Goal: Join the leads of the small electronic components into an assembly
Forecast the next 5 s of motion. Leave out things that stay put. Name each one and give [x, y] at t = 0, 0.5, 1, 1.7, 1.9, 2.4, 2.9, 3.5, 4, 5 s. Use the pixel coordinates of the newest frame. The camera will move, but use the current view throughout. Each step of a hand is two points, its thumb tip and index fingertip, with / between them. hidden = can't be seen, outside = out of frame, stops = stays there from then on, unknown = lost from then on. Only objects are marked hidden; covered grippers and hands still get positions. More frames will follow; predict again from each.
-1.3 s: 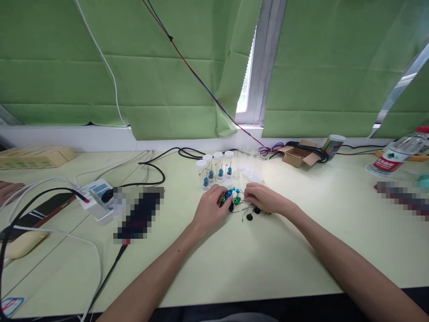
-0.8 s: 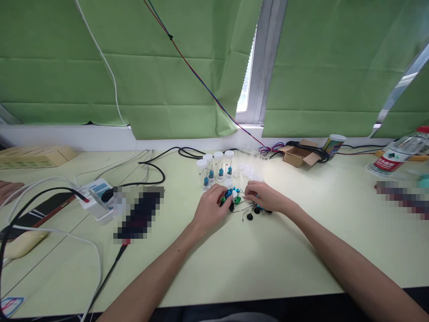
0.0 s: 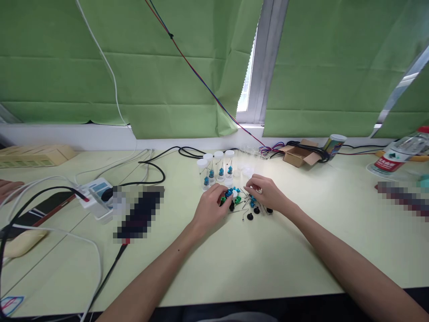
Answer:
blue disc component with wire leads: [253, 202] [251, 198] [250, 199] [248, 197] [249, 197] [248, 195] [249, 195] [247, 195] [245, 195] [239, 191]
right hand: [247, 187]/[248, 192] [246, 183]/[249, 188] [244, 186]/[245, 190] [253, 198]/[258, 204] [257, 203]/[259, 207] [252, 199]/[257, 203] [251, 187]/[253, 191] [248, 186]/[241, 186] [249, 189]/[235, 187] [247, 188]/[243, 196]

